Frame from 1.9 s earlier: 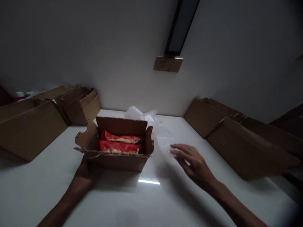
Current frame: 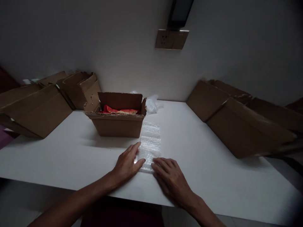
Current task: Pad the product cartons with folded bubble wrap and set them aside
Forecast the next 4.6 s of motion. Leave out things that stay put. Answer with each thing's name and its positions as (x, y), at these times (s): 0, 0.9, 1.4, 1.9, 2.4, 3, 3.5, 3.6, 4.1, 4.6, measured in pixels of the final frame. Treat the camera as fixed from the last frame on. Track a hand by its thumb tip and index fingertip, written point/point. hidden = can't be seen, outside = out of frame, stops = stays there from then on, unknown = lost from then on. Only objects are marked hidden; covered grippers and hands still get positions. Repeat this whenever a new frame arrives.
cardboard carton with red packets: (118, 117) (118, 117) (118, 117) (118, 117) (121, 118) (122, 115) (121, 117) (122, 117) (139, 118) (176, 122)
bubble wrap strip: (149, 146) (142, 168) (137, 174) (156, 155) (119, 101) (117, 114) (121, 112) (122, 113) (143, 114) (176, 114)
left hand: (142, 160)/(142, 144) (136, 176)/(139, 161) (131, 172)/(125, 151) (120, 145)/(119, 127) (99, 126)/(106, 125) (102, 116)/(107, 112) (94, 127)/(88, 116) (100, 126)/(98, 118) (122, 122)/(118, 118) (157, 122)/(155, 114)
right hand: (158, 174)/(152, 167) (156, 182)/(151, 170) (146, 173)/(140, 168) (159, 157)/(157, 154) (120, 97)/(120, 100) (121, 114)/(119, 113) (150, 120)/(152, 113) (140, 129)/(141, 117) (162, 131)/(160, 124) (192, 137)/(194, 132)

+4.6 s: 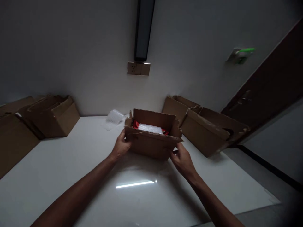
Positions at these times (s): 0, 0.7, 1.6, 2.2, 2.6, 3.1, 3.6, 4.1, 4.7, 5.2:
cardboard carton with red packets: (151, 136) (167, 118) (162, 113) stops
bubble wrap strip: (151, 129) (166, 111) (165, 106) hidden hidden hidden hidden hidden hidden hidden
bubble wrap strip: hidden (131, 121) (131, 121) (120, 125) (109, 161) (100, 211) (113, 189) (113, 179) (108, 176) (106, 181)
left hand: (136, 138)/(133, 130) (164, 127)/(161, 124) (117, 172)/(120, 159) (100, 164)/(94, 147) (91, 179)/(93, 164) outside (90, 214)/(95, 213) (101, 192)/(102, 174) (99, 195)/(102, 178) (98, 197)/(101, 182)
right hand: (167, 147)/(167, 142) (167, 138)/(172, 129) (151, 137)/(148, 134) (129, 121)/(129, 116) (124, 141)/(121, 135) (134, 168)/(125, 167) (127, 191)/(119, 192) outside/(103, 210) (117, 203)/(108, 197) (117, 206)/(108, 196)

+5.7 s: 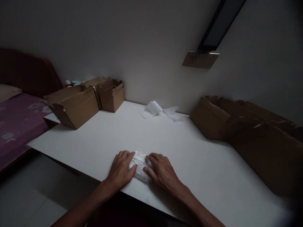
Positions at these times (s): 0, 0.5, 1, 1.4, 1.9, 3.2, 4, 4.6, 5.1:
bubble wrap strip: (141, 166) (142, 152) (133, 140) (132, 138) (111, 136) (146, 159) (165, 161) (205, 100) (165, 130)
cardboard carton with red and orange packets: (112, 95) (112, 95) (112, 95) (112, 95) (112, 94) (172, 140) (171, 126) (173, 126) (171, 128)
left hand: (134, 165)/(136, 156) (141, 152)/(141, 147) (133, 137)/(133, 137) (129, 136)/(132, 134) (106, 136)/(108, 136) (137, 157)/(139, 149) (162, 163)/(162, 160) (153, 130)/(160, 130) (150, 133)/(158, 134)
right hand: (145, 169)/(145, 163) (148, 149)/(148, 153) (167, 117)/(170, 116) (125, 98)/(125, 92) (112, 90)/(113, 88) (190, 149)/(179, 147) (166, 178)/(165, 154) (206, 105)/(203, 104) (174, 128)/(174, 131)

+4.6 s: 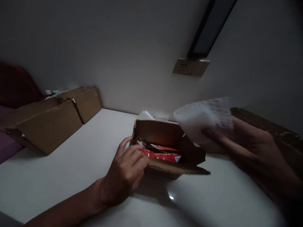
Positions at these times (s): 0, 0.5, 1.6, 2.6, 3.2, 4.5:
bubble wrap strip: (205, 120) (157, 152) (151, 152) hidden (165, 164) hidden
cardboard carton with red and orange packets: (166, 151) (163, 154) (164, 151) (167, 146) (164, 169) (276, 188)
left hand: (140, 159)/(149, 159) (136, 165)/(147, 166) (139, 155)/(147, 153) (145, 155)/(143, 142) (137, 171)/(136, 155) (199, 167)/(191, 150)
right hand: (206, 128)/(202, 124) (167, 150)/(168, 154) (164, 155)/(159, 158) (182, 167)/(184, 161) (192, 212)/(197, 164) unknown

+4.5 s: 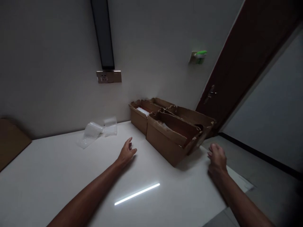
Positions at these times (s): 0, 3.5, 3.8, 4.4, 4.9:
cardboard carton with white and purple packs: hidden outside outside (31, 186) (51, 170)
wide bubble wrap sheet: (110, 127) (110, 127) (110, 127) (110, 127) (93, 128)

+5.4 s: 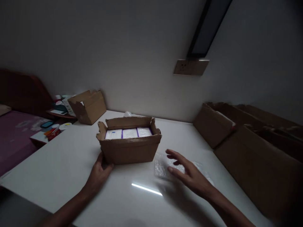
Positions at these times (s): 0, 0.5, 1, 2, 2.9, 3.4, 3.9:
cardboard carton with white and purple packs: (129, 142) (155, 134) (157, 134) (157, 134) (157, 134) (158, 140) (157, 150)
wide bubble wrap sheet: (180, 170) (180, 170) (184, 193) (148, 185) (150, 182) (149, 179) (149, 188)
left hand: (114, 160)/(110, 148) (134, 147)/(133, 137) (132, 170)/(131, 157) (128, 170)/(133, 168) (128, 192)/(137, 177) (138, 145)/(136, 135) (126, 177)/(126, 174)
right hand: (172, 164)/(168, 150) (175, 155)/(173, 146) (174, 193)/(167, 191) (166, 181)/(165, 177) (177, 199)/(167, 189) (173, 158)/(170, 146) (171, 186)/(176, 190)

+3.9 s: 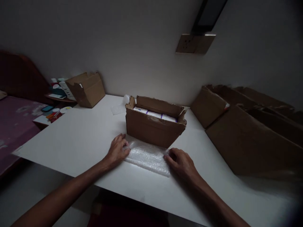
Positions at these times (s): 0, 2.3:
wide bubble wrap sheet: (147, 157) (157, 113)
left hand: (127, 149)/(127, 147) (146, 97)/(143, 105)
right hand: (166, 155)/(169, 159) (176, 110)/(174, 115)

